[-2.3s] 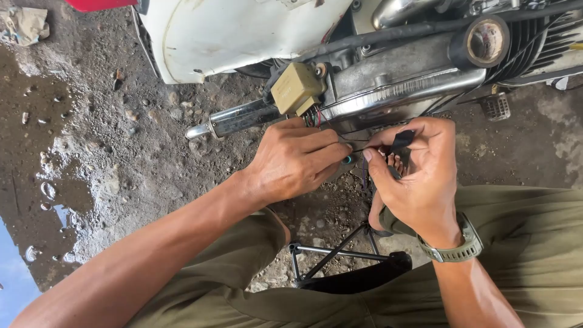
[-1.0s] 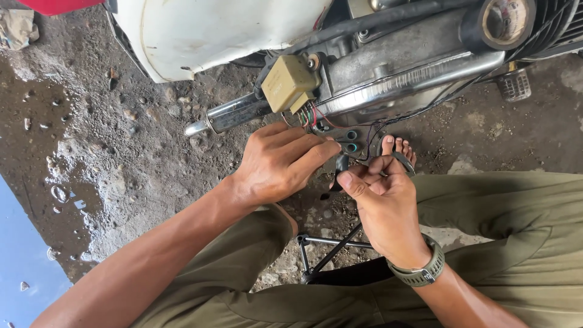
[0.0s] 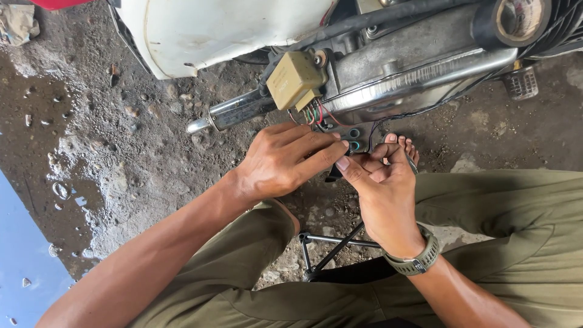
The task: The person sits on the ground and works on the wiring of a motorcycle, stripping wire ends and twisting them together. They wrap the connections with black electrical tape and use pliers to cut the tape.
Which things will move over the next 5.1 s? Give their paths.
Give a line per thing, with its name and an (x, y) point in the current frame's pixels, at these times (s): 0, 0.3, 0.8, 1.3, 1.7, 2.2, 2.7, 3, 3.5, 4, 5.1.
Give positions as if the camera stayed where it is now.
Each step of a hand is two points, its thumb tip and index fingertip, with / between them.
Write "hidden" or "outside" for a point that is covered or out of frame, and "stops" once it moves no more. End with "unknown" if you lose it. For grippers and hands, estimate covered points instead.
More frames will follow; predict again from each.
strip of black electrical tape: (338, 164) (339, 163) (340, 157) (340, 156) (347, 143) (349, 141) (346, 137) (347, 138) (348, 139) (341, 157) (344, 146)
thin black spliced wire: (359, 153) (359, 153) (357, 154) (356, 153) (360, 140) (370, 137) (366, 147) (371, 145) (375, 141) (362, 148) (360, 144)
left hand: (335, 147)/(349, 146) (336, 149)/(347, 147) (331, 142)/(344, 142) (332, 139)/(340, 142) (337, 148)/(343, 143) (342, 149)/(346, 145) (340, 148)/(342, 147) (338, 149)/(340, 146) (336, 147)/(335, 150) (333, 146)/(328, 153) (331, 144)/(343, 141)
right hand: (343, 157)/(372, 154) (344, 160)/(370, 156) (344, 165)/(371, 155) (336, 161)/(369, 155) (348, 139)/(375, 138) (351, 137)/(384, 137) (349, 151)/(380, 139) (358, 146)/(384, 134) (368, 136)/(388, 128) (344, 173)/(378, 139) (349, 146)/(366, 130)

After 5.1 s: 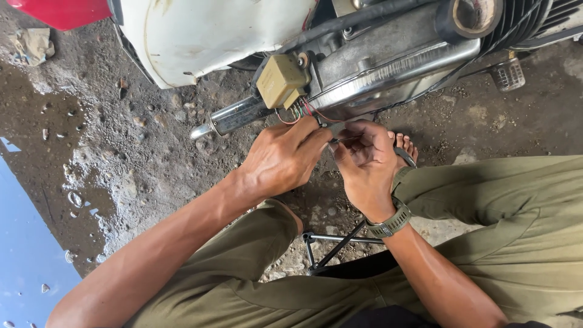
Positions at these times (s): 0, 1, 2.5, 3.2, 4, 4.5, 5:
thin black spliced wire: (349, 138) (357, 140) (356, 145) (361, 140) (361, 139) (358, 143) (358, 150)
left hand: (320, 138)/(331, 135) (330, 145)/(333, 142) (329, 148)/(333, 147) (327, 143)/(330, 141) (322, 141)/(323, 133) (323, 144)/(323, 139) (330, 149)/(331, 144)
right hand: (339, 141)/(354, 125) (342, 141)/(375, 127) (336, 147)/(333, 146) (336, 143)/(336, 142) (341, 140)/(344, 134) (337, 141)/(336, 143) (333, 154)/(334, 137)

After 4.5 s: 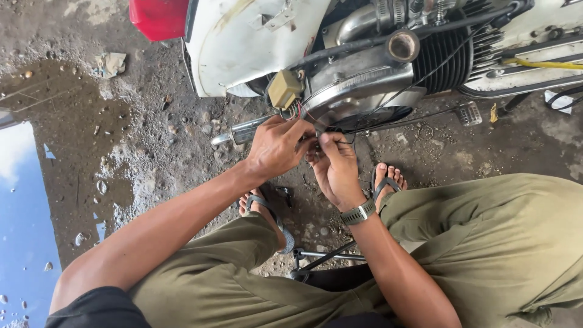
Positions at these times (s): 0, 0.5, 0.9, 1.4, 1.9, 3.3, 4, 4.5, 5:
right hand: (324, 140)/(323, 141) (319, 147)/(322, 136) (320, 150)/(323, 138) (319, 145)/(326, 133) (318, 142)/(323, 137) (326, 140)/(326, 151) (326, 148)/(326, 146) (319, 150)/(322, 137) (319, 152)/(327, 139)

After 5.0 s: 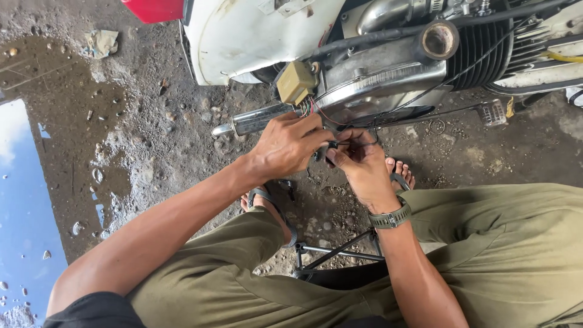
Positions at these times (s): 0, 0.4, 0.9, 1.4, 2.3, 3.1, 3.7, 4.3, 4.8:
right hand: (329, 153)/(338, 138) (331, 156)/(339, 140) (329, 151)/(335, 140) (338, 138)/(347, 127) (343, 142)/(338, 140) (338, 152)/(340, 135) (340, 147)/(341, 136) (339, 140)/(337, 145) (346, 140)/(341, 142)

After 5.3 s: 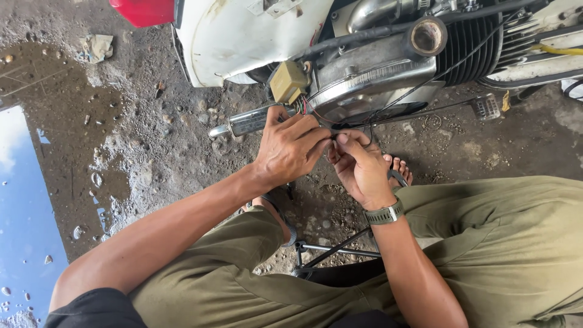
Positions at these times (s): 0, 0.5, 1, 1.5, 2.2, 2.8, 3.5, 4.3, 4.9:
left hand: (328, 138)/(328, 137) (332, 136)/(336, 130) (329, 134)/(332, 130) (337, 137)/(340, 136) (332, 134)/(336, 134) (331, 137)/(330, 136) stops

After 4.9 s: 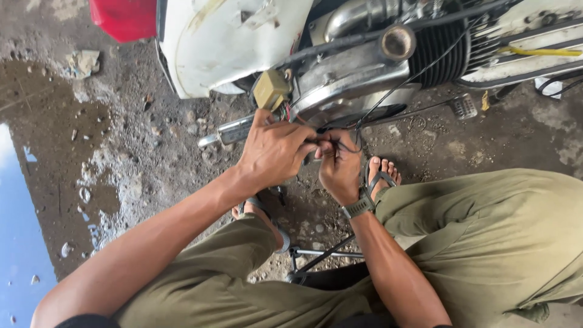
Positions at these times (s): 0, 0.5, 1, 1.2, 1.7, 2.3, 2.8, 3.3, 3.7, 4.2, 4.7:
strip of black electrical tape: (319, 137) (313, 143) (308, 141) (309, 142) (306, 144) hidden hidden hidden hidden hidden hidden
thin black spliced wire: (342, 146) (336, 148) (334, 143) (334, 142) (327, 145) stops
left hand: (314, 145)/(312, 139) (312, 141)/(308, 139) (271, 109)/(284, 105) (236, 95)/(251, 96) (258, 148)/(268, 146) (332, 208)/(332, 205) (330, 176)/(333, 179) (288, 183)/(295, 180) (335, 220)/(337, 206) (372, 207)/(375, 195) (363, 194)/(364, 184)
right hand: (325, 138)/(321, 141) (313, 155)/(321, 137) (319, 142)/(315, 137) (321, 139)/(317, 140) (319, 146)/(309, 145) (478, 174)/(460, 154) (508, 150)/(494, 138) (437, 166)/(423, 159) (430, 230)/(410, 221) (430, 231)/(421, 213) (431, 218)/(423, 202)

